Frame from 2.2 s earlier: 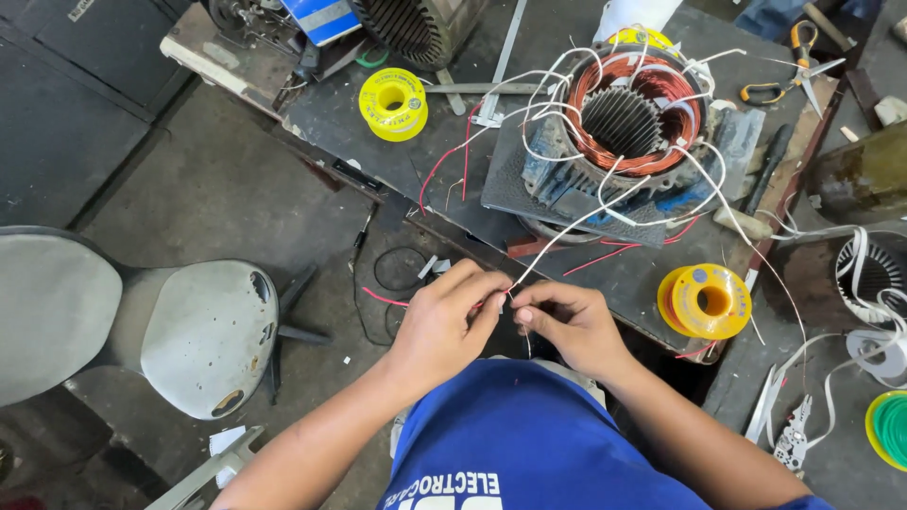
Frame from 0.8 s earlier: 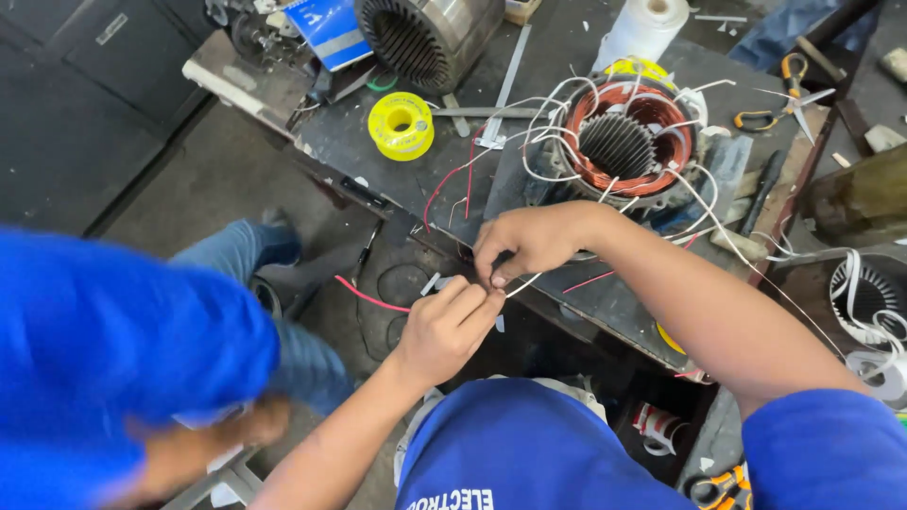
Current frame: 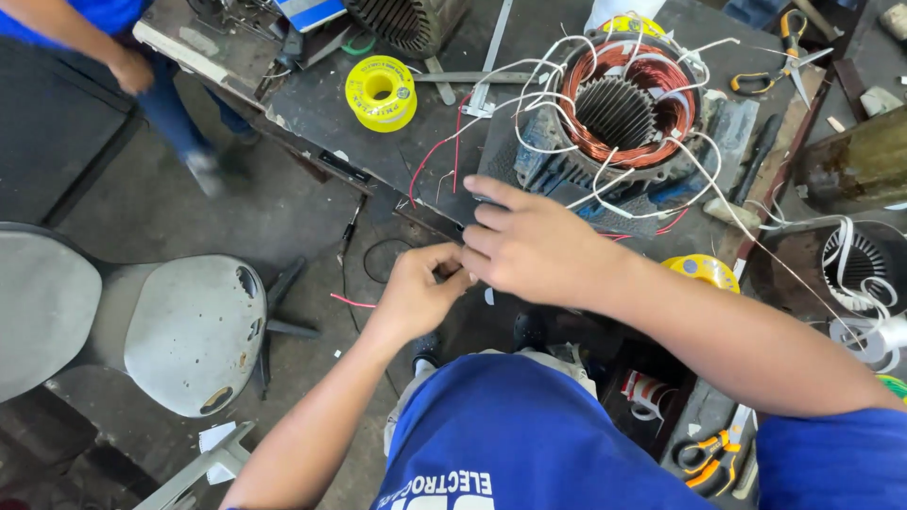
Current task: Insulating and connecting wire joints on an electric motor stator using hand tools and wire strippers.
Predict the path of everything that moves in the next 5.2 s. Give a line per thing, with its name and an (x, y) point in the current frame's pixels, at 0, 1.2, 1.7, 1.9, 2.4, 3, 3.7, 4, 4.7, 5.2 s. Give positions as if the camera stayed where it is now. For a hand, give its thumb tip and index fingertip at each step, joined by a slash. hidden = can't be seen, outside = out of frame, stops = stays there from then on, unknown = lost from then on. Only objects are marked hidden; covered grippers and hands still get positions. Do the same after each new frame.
white-sleeved stator lead wire: (595, 194) (563, 234) (560, 231) (561, 231) (577, 218) (571, 239) (569, 235) (568, 228) (584, 243) (578, 237)
short red wire: (361, 305) (372, 346) (365, 352) (362, 359) (370, 345) (375, 342) (358, 365) (368, 354) (385, 348) (362, 376)
left hand: (473, 274)/(474, 272) (488, 294)/(498, 292) (489, 302)/(493, 294) (492, 301)/(494, 291) (491, 300)/(496, 293) (495, 303)/(504, 296) (497, 307)/(502, 299) (496, 302)/(499, 291) (503, 298)/(512, 294) (502, 302)/(507, 295)
right hand: (470, 259)/(475, 255) (513, 317)/(498, 300) (484, 268)/(482, 259) (479, 271)/(478, 249) (518, 298)/(500, 287) (519, 331)/(516, 335) (493, 278)/(493, 267) (500, 274)/(505, 231) (525, 330)/(523, 329) (512, 288)/(510, 283)

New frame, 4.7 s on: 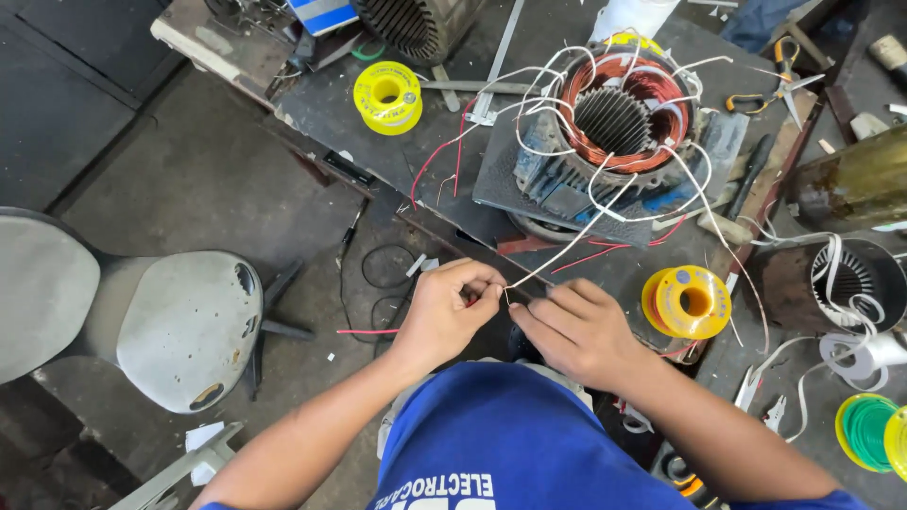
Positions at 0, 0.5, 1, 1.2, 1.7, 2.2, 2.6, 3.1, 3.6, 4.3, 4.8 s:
white-sleeved stator lead wire: (578, 235) (573, 233) (567, 228) (565, 230) (577, 223) (605, 197) (573, 228) (571, 228) (570, 229) (605, 211) (581, 236)
short red wire: (380, 331) (356, 360) (351, 357) (349, 356) (350, 344) (352, 332) (365, 348) (382, 366) (398, 384) (409, 386) (418, 388)
left hand: (498, 288)/(506, 285) (496, 294)/(502, 288) (497, 293)/(503, 282) (496, 290)/(500, 286) (486, 288)/(493, 285) (498, 281)/(506, 279) (492, 286)/(502, 286) (493, 291)/(498, 291) (494, 294)/(496, 292) (496, 285)/(495, 299) (500, 289)/(507, 285)
right hand: (517, 316)/(515, 317) (507, 280)/(504, 275) (524, 271)/(526, 236) (549, 260)/(534, 235) (483, 294)/(495, 289) (512, 261)/(516, 260) (513, 312)/(507, 309) (499, 281)/(498, 276) (490, 261)/(487, 249) (510, 273)/(494, 267) (519, 306)/(532, 324)

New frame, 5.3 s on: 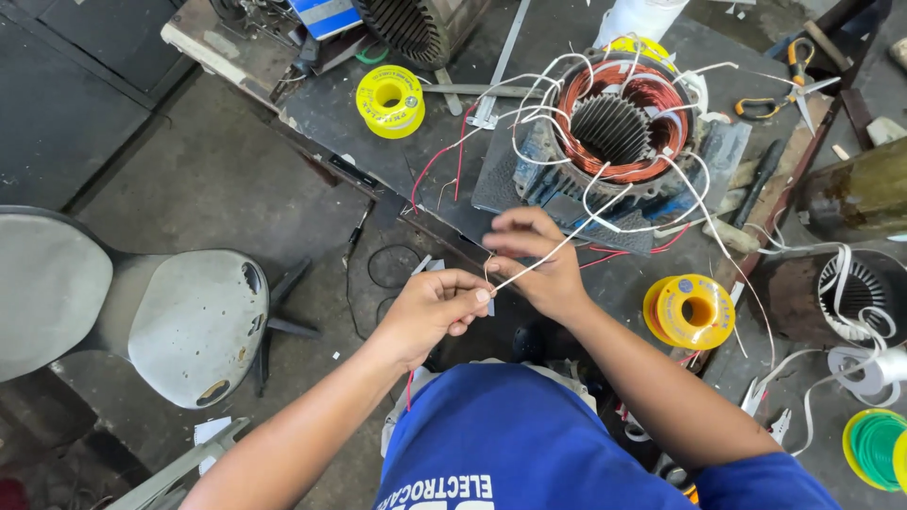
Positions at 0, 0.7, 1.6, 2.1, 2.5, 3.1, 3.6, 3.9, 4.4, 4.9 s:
white-sleeved stator lead wire: (565, 241) (592, 219) (567, 238) (606, 207) (571, 241) (563, 234) (572, 240) (583, 241) (576, 237) (589, 237)
left hand: (488, 297)/(492, 290) (490, 289)/(495, 284) (488, 294)/(491, 289) (493, 293)/(494, 285) (491, 296)/(496, 290) (486, 291)/(489, 280) (492, 285)/(496, 277) (499, 294)/(504, 288) (501, 286)/(504, 278) (502, 283)/(509, 276)
right hand: (485, 265)/(488, 236) (499, 296)/(506, 292) (490, 273)/(491, 230) (498, 283)/(488, 269) (517, 310)/(513, 316) (508, 266)/(519, 221) (524, 317)/(511, 306) (510, 293)/(504, 300) (507, 267)/(521, 223) (529, 306)/(523, 302)

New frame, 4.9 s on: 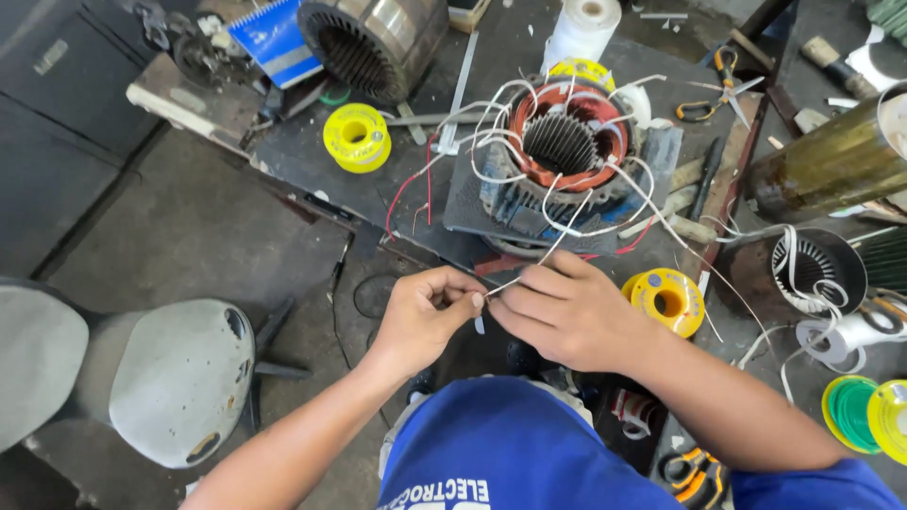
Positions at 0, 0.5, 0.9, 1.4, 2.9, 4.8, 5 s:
white-sleeved stator lead wire: (553, 246) (548, 253) (549, 253) (555, 260) (573, 254) (635, 270) (504, 250)
short red wire: hidden (432, 352) (414, 386) hidden hidden hidden hidden
left hand: (480, 299)/(486, 291) (480, 306)/(483, 302) (486, 305)/(486, 297) (492, 308)/(494, 299) (503, 305)/(509, 294) unknown
right hand: (503, 315)/(499, 313) (488, 299)/(485, 291) (511, 291)/(513, 258) (516, 323)/(510, 324) (533, 319)/(533, 320) (582, 375)/(558, 340) (623, 393)/(605, 394)

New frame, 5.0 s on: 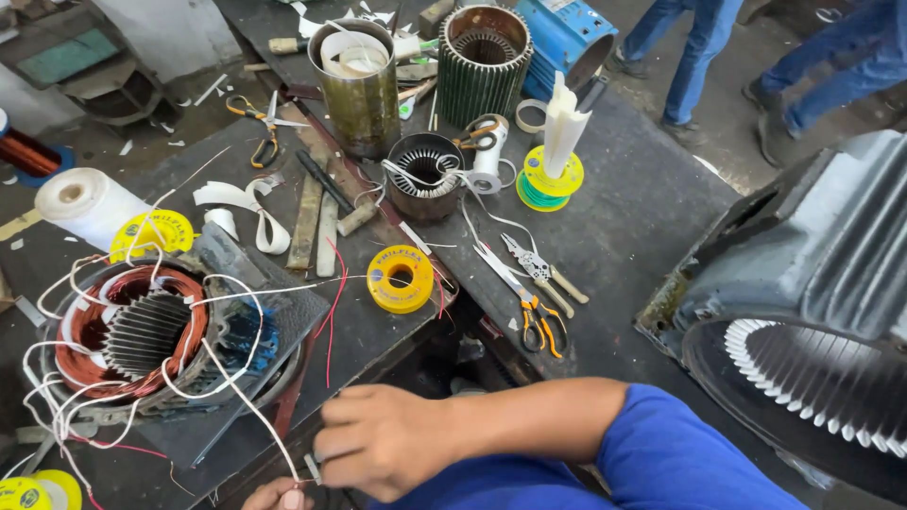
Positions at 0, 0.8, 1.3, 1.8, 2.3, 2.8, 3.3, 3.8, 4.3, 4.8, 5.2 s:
wire stripper pliers with beige handles: (540, 272) (540, 272) (537, 274) (536, 272) (505, 372) (420, 432) (387, 419) (368, 424) (351, 442) (378, 411) (423, 429)
white-sleeved stator lead wire: (255, 408) (251, 411) (242, 402) (238, 405) (250, 403) (279, 394) (272, 384) (270, 381) (254, 401) (258, 395) (249, 406)
short red wire: hidden outside outside outside outside outside (355, 502) (360, 499) outside outside outside
left hand: (291, 490)/(301, 482) (308, 488)/(316, 491) (293, 490)/(298, 479) (280, 484)/(291, 489) (308, 474)/(312, 465) (348, 446)/(326, 440) (339, 457)/(331, 430) (345, 464)/(335, 437) (329, 492)/(324, 470) (332, 476)/(322, 458) (289, 490)/(284, 491)
right hand: (336, 472)/(348, 469) (521, 324)/(529, 303) (525, 319)/(541, 289) (545, 300)/(557, 275) (525, 429)/(515, 426) (461, 462)/(431, 431) (419, 418)/(409, 400) (424, 408)/(395, 394) (394, 398)/(400, 405) (438, 393)/(412, 376) (451, 450)/(474, 443)

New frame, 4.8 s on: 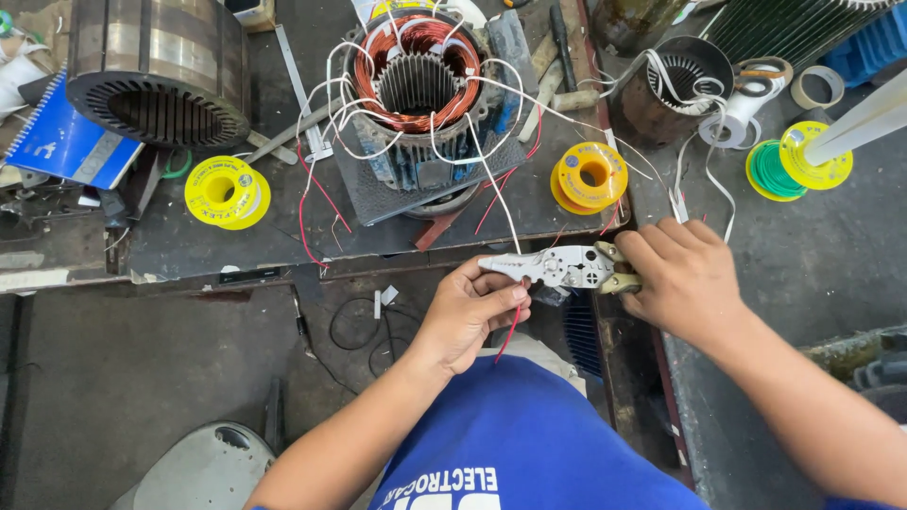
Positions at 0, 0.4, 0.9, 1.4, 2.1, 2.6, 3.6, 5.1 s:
wire stripper pliers with beige handles: (572, 268) (581, 310) (498, 313) (497, 317) (462, 279) (424, 240) (707, 291) (755, 303)
white-sleeved stator lead wire: (497, 191) (481, 196) (442, 201) (445, 200) (448, 191) (449, 183) (449, 201) (445, 185)
short red wire: (512, 327) (436, 337) (331, 351) (314, 350) (356, 351) (386, 352) (424, 319) (441, 260)
left hand: (523, 292)/(515, 274) (476, 282)/(473, 280) (412, 287)/(416, 296) (404, 284)/(408, 304) (428, 283)/(432, 282) (427, 265)/(431, 271) (442, 284)/(440, 291) (401, 286)/(401, 276)
right hand: (639, 284)/(632, 253) (598, 341)/(624, 348) (531, 345)/(563, 352) (527, 349)/(562, 354) (452, 285)/(476, 286) (407, 236)/(436, 240) (698, 305)/(706, 318) (578, 237)/(564, 230)

